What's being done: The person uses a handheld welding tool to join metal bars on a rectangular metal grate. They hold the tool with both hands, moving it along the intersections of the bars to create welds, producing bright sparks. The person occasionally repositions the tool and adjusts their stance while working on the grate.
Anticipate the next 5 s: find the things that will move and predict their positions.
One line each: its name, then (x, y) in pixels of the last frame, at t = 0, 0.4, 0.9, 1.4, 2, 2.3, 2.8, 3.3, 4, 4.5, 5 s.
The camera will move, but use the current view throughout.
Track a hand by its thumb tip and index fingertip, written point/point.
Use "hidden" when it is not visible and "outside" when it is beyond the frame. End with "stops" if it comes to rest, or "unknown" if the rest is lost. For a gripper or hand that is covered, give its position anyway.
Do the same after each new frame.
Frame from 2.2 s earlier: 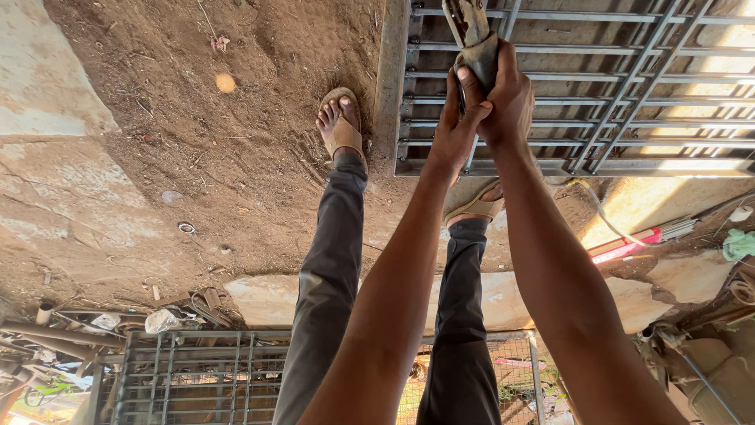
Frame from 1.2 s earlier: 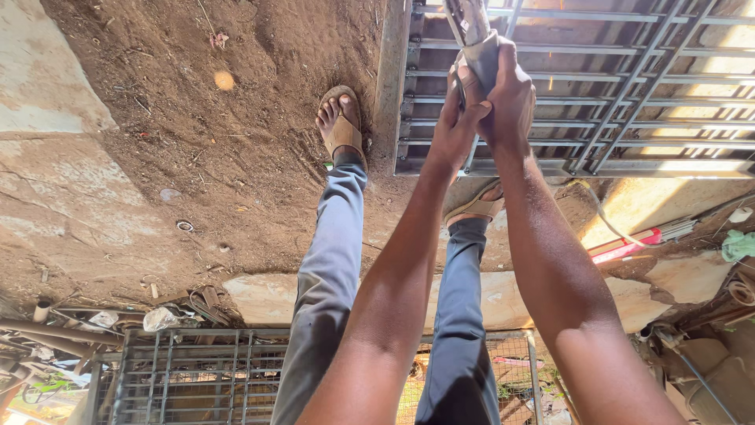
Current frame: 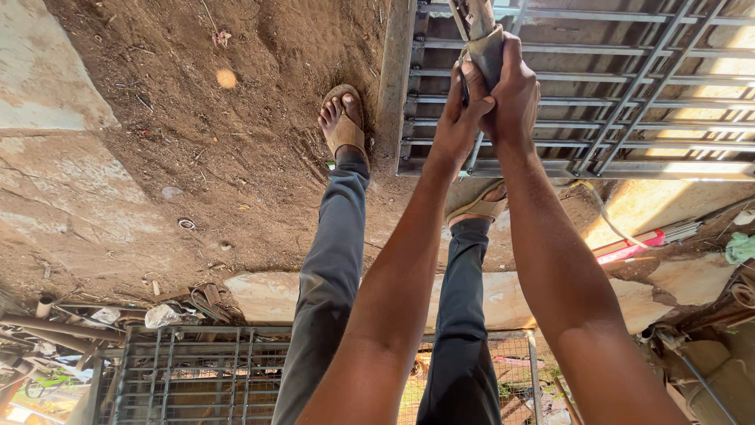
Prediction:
welding electrode holder: (485, 51) (484, 52) (487, 50) (457, 92) (457, 83) (457, 83) (550, 80) (547, 101) (626, 81) (619, 77) (614, 75)
left hand: (488, 102)/(464, 65) (488, 102)/(466, 62) (491, 97)/(461, 62) (466, 136)/(440, 100) (467, 130)/(440, 95) (466, 130)/(440, 97) (526, 148)/(497, 89) (514, 200)/(491, 131) (591, 180)/(563, 111) (596, 185)/(561, 116) (583, 183)/(545, 115)
right hand: (462, 61)/(495, 39) (463, 62)/(494, 41) (464, 61)/(498, 39) (438, 105)/(466, 84) (438, 100)/(469, 90) (439, 100)/(469, 86) (542, 77)/(545, 66) (493, 125)/(554, 81) (581, 95)/(597, 73) (576, 90)/(603, 56) (582, 91)/(602, 52)

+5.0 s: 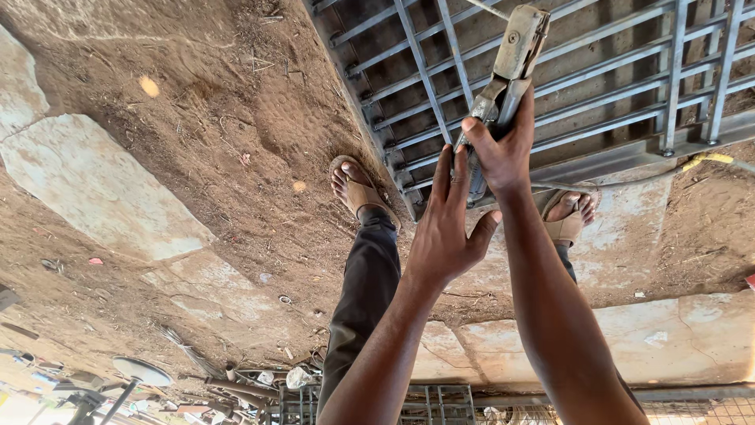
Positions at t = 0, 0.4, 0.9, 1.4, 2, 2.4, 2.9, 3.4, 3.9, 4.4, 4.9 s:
welding electrode holder: (505, 94) (527, 88) (490, 100) (497, 101) (511, 103) (508, 94) (527, 92) (515, 97) (520, 90) stops
left hand: (503, 209)/(456, 151) (500, 210)/(462, 152) (492, 208)/(434, 152) (493, 208)/(441, 151) (499, 206)/(458, 149) (499, 204)/(453, 145) (501, 210)/(469, 150) (499, 207)/(458, 149) stops
right hand: (469, 123)/(506, 70) (523, 86)/(516, 75) (449, 127)/(489, 92) (457, 126)/(504, 75) (476, 127)/(514, 81) (469, 121)/(505, 75) (520, 95)/(523, 71) (485, 114)/(519, 71) (491, 110)/(526, 66) (491, 107)/(524, 64) (489, 104)/(521, 60)

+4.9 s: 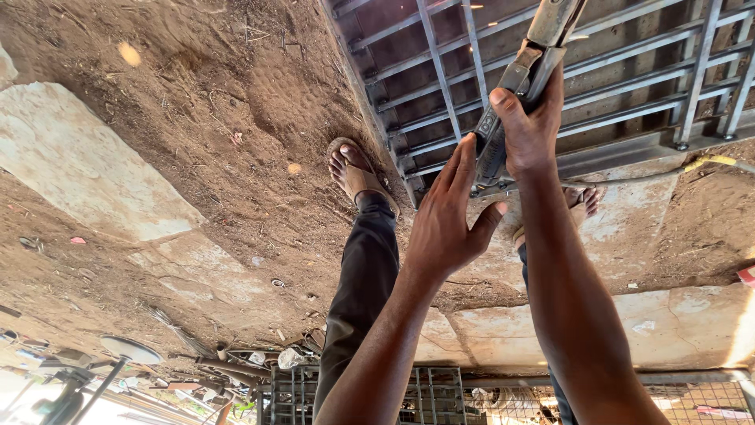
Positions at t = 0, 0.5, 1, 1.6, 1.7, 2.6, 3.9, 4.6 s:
welding electrode holder: (530, 74) (550, 81) (542, 72) (543, 69) (543, 69) (545, 70) (429, 117) (375, 138)
left hand: (511, 201)/(463, 137) (512, 206)/(470, 139) (512, 212)/(468, 138) (512, 210)/(469, 139) (513, 210)/(468, 138) (510, 211)/(470, 138) (463, 207)/(401, 155) (400, 185)/(383, 159)
right hand: (497, 92)/(532, 44) (513, 100)/(552, 52) (508, 90)/(555, 39) (510, 86)/(554, 38) (510, 84)/(548, 41) (510, 86)/(549, 40) (415, 152)/(436, 89) (366, 165)/(374, 118)

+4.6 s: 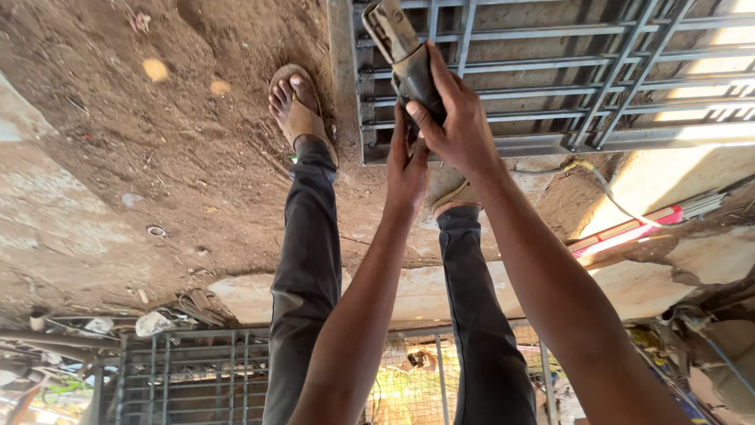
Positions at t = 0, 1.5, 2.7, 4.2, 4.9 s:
welding electrode holder: (414, 74) (410, 69) (411, 68) (393, 75) (394, 71)
right hand: (406, 105)/(435, 46) (401, 97)/(425, 38) (402, 95)/(425, 33) (387, 105)/(399, 47) (389, 104)/(400, 48)

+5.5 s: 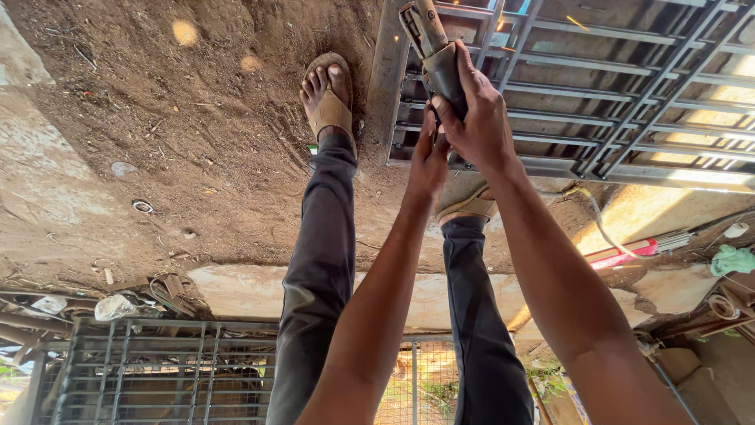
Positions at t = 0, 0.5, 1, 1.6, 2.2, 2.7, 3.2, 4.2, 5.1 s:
welding electrode holder: (441, 68) (442, 67) (466, 78) (613, 88) (608, 78) (607, 70) (613, 71) (611, 70) (624, 81)
left hand: (446, 129)/(432, 104) (445, 129)/(432, 106) (450, 128)/(439, 99) (563, 137)/(574, 107) (566, 120)/(571, 87) (567, 114)/(571, 77) (574, 115)/(577, 78) (572, 111)/(576, 77) (579, 115)/(585, 82)
right hand: (437, 98)/(464, 40) (438, 96)/(464, 39) (446, 104)/(485, 62) (573, 94)/(601, 79) (578, 81)/(597, 74) (584, 71)/(604, 63) (585, 75)/(607, 63) (582, 74)/(607, 60) (599, 78)/(619, 76)

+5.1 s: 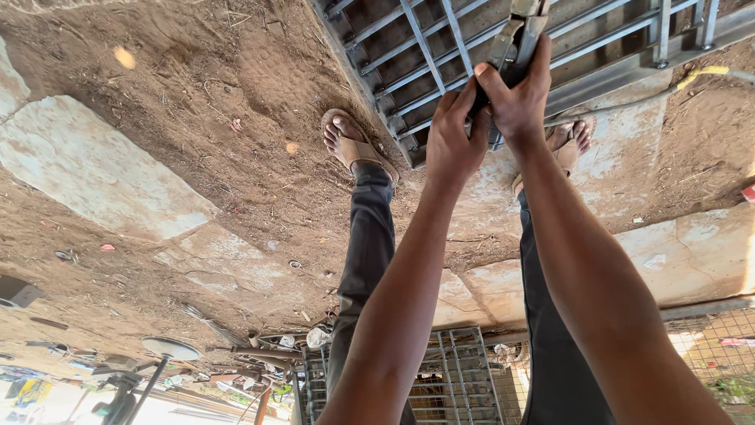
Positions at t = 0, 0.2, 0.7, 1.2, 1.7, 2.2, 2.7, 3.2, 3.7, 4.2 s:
welding electrode holder: (513, 53) (514, 51) (516, 52) (516, 50) (514, 47) (516, 46) (444, 101) (400, 120) stops
left hand: (483, 106)/(475, 75) (484, 107)/(475, 75) (489, 106)/(475, 79) (487, 105)/(477, 72) (485, 105)/(476, 68) (485, 101)/(476, 66) (433, 150)/(430, 130) (409, 156)/(401, 138) (418, 152)/(405, 135) (414, 149)/(403, 133)
right hand: (482, 67)/(513, 48) (484, 65)/(514, 41) (485, 67)/(515, 39) (485, 66)/(517, 30) (485, 63)/(514, 33) (484, 61)/(513, 33) (447, 133)/(461, 91) (403, 150)/(409, 104) (407, 147)/(407, 103) (408, 145)/(411, 102)

